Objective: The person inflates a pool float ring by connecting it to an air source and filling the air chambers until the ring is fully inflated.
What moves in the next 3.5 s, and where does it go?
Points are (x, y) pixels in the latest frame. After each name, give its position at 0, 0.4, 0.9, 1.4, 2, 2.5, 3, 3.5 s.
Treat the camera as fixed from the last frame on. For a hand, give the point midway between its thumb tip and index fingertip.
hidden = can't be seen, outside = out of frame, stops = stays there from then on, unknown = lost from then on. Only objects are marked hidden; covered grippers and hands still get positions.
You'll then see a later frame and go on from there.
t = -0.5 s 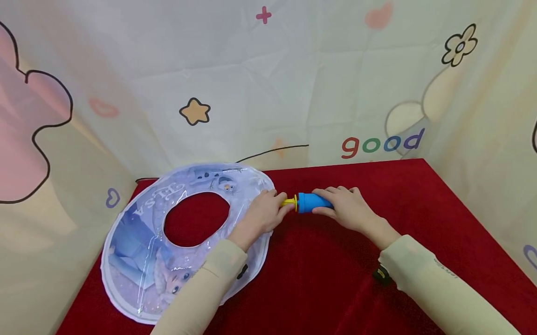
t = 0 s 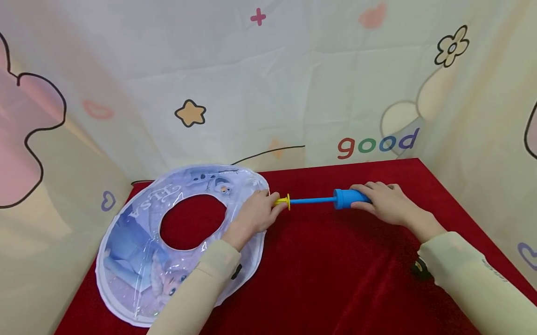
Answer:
blue hand pump with yellow nozzle: (343, 198) (335, 194) (302, 197) (339, 196) (323, 194) (309, 203) (345, 200) (319, 198)
right hand: (348, 196) (339, 191) (305, 194) (343, 193) (325, 192) (311, 198) (349, 196) (321, 194)

